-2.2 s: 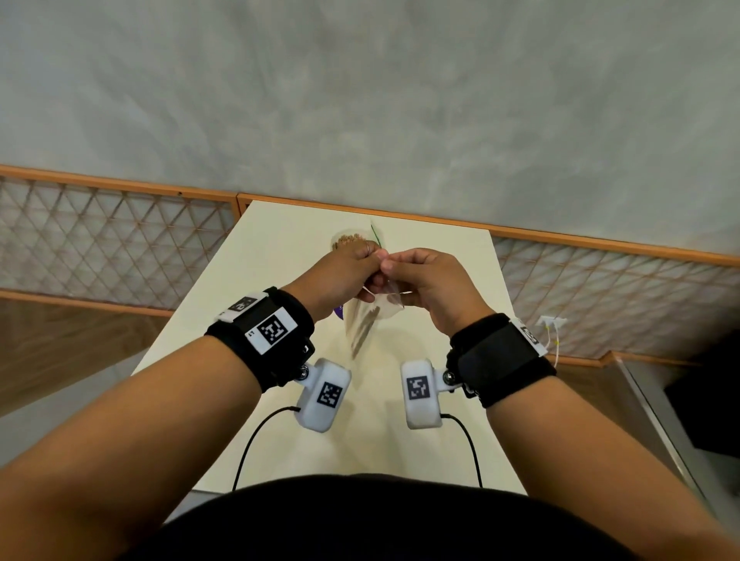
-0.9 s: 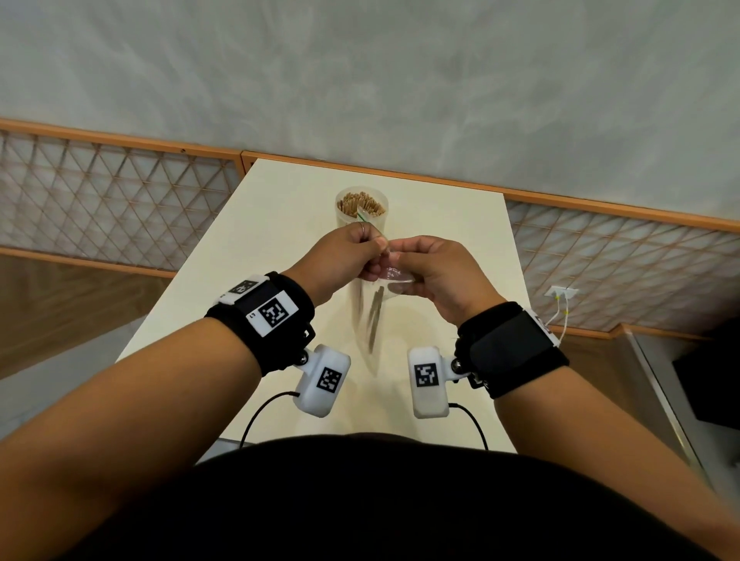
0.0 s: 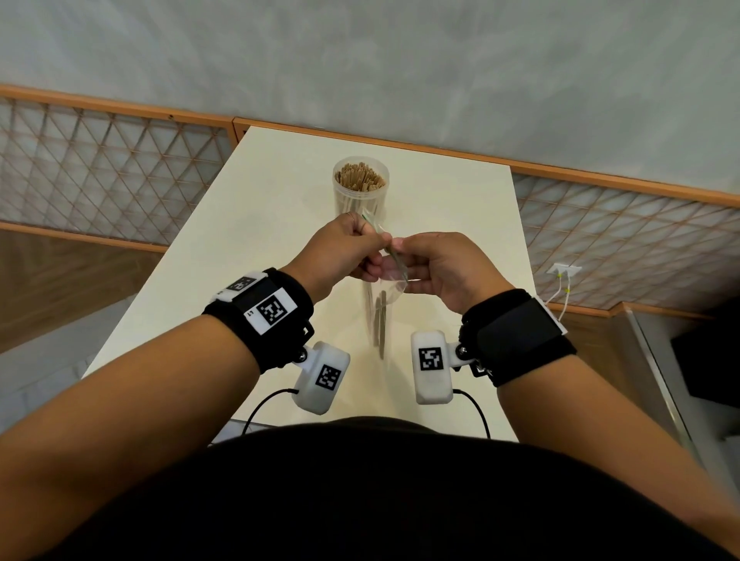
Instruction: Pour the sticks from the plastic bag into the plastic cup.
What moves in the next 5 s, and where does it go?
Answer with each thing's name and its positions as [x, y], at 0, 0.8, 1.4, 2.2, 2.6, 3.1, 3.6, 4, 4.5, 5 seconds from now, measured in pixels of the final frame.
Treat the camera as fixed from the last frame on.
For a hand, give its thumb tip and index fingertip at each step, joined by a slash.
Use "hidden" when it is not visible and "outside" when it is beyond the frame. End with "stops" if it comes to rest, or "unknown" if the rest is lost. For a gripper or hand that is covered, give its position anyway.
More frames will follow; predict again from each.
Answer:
clear zip bag with green seal: [380, 296] [381, 289] [382, 287] [379, 275] [378, 258] [335, 149] [285, 104] [286, 83] [348, 113] [370, 124]
bunch of wooden sticks: [380, 320] [376, 311] [382, 310] [376, 277] [374, 268] [333, 159] [252, 118] [256, 92] [332, 107] [361, 113]
left hand: [389, 234]/[373, 239] [388, 236]/[372, 235] [380, 240]/[377, 250] [342, 242]/[338, 256] [354, 234]/[357, 243] [305, 194]/[325, 217] [244, 117]/[275, 119] [263, 95]/[276, 100] [333, 116]/[338, 113] [362, 116]/[367, 108]
right hand: [392, 242]/[386, 251] [395, 247]/[383, 251] [386, 249]/[387, 254] [431, 245]/[437, 250] [424, 230]/[414, 229] [374, 123]/[362, 121] [349, 126]/[331, 121] [369, 96]/[365, 85] [373, 133]/[385, 115] [386, 116]/[383, 109]

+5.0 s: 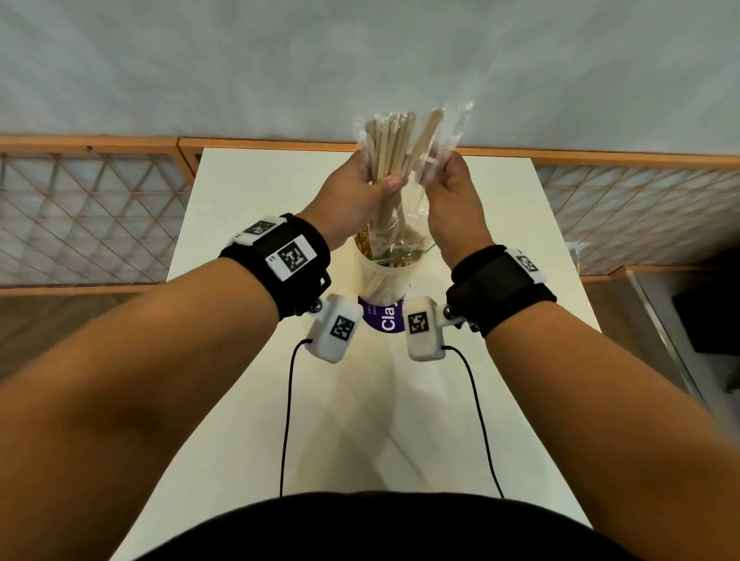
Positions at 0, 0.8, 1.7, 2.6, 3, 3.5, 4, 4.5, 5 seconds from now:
clear zip bag with green seal: [407, 179] [391, 152] [345, 131] [355, 118] [336, 107] [263, 118] [288, 137] [287, 150] [290, 152]
bunch of wooden sticks: [392, 165] [397, 216] [388, 213] hidden hidden hidden hidden hidden hidden
left hand: [398, 174]/[400, 158] [362, 176]/[374, 172] [331, 176]/[340, 169] [344, 161]/[353, 157] [327, 148]/[335, 142] [265, 160]/[269, 154] [282, 182]/[286, 177] [280, 191]/[284, 187] [285, 190]/[291, 188]
right hand: [429, 167]/[419, 153] [433, 182]/[431, 160] [370, 251]/[426, 181] [358, 211]/[405, 167] [377, 209]/[427, 160] [379, 221]/[382, 191] [380, 246]/[374, 212] [379, 245]/[383, 230] [378, 240]/[391, 230]

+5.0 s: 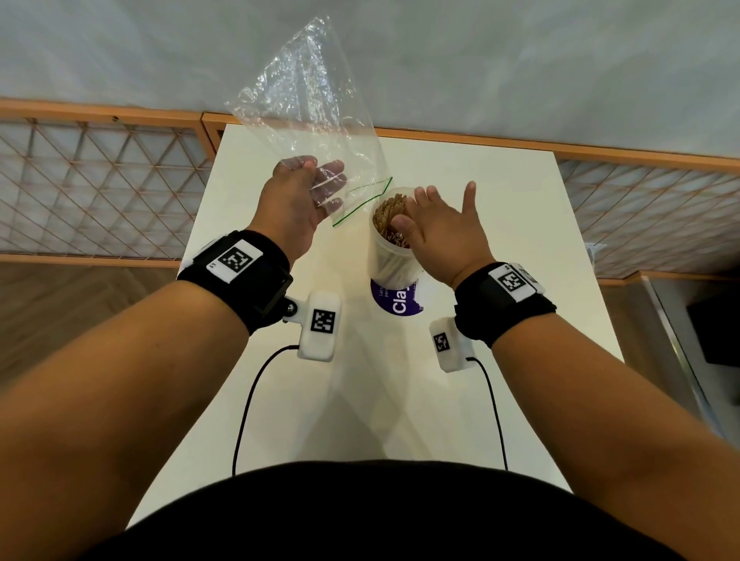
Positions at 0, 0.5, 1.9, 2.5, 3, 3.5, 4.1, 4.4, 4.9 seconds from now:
clear zip bag with green seal: [316, 125] [304, 126] [331, 138] [383, 281] [389, 355] [384, 336] [361, 339] [356, 333] [345, 316]
left hand: [308, 164]/[314, 162] [295, 167]/[303, 164] [271, 185]/[289, 183] [288, 229]/[264, 204] [349, 293]/[327, 281] [348, 260]/[353, 230] [355, 260]/[351, 264] [351, 252]/[340, 259] [321, 232]/[322, 236]
right hand: [397, 219]/[409, 212] [388, 238]/[389, 229] [436, 216]/[425, 210] [489, 204]/[478, 207] [455, 280]/[471, 305] [442, 284]/[444, 245] [374, 281]/[378, 266] [351, 267]/[350, 252] [371, 254]/[370, 246]

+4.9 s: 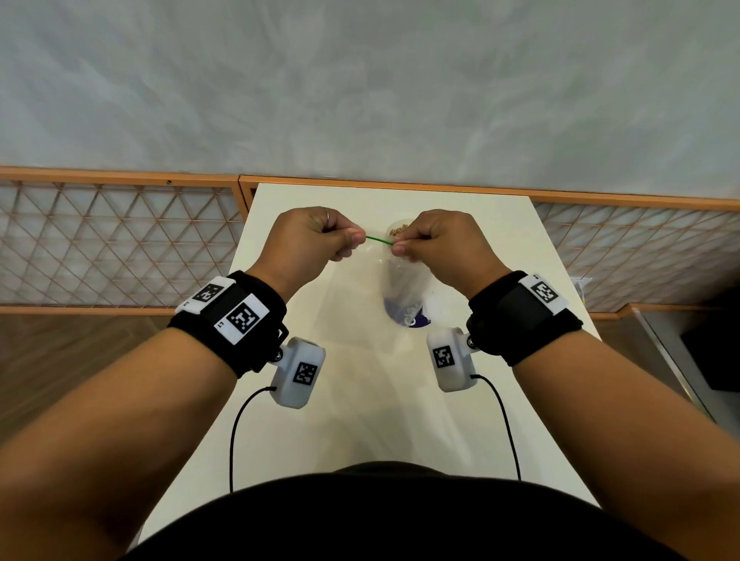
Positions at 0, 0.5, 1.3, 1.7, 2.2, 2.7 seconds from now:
clear zip bag with green seal: [376, 296] [377, 292] [372, 295] [315, 286] [280, 297] [273, 285]
left hand: [358, 234]/[360, 235] [381, 241]/[377, 241] [336, 247]/[335, 248] [290, 292]/[284, 290] [264, 307]/[259, 282] [266, 302]/[258, 278]
right hand: [394, 249]/[392, 244] [382, 241]/[385, 242] [415, 241]/[418, 253] [369, 243]/[355, 245] [308, 255]/[311, 254] [277, 297]/[288, 268]

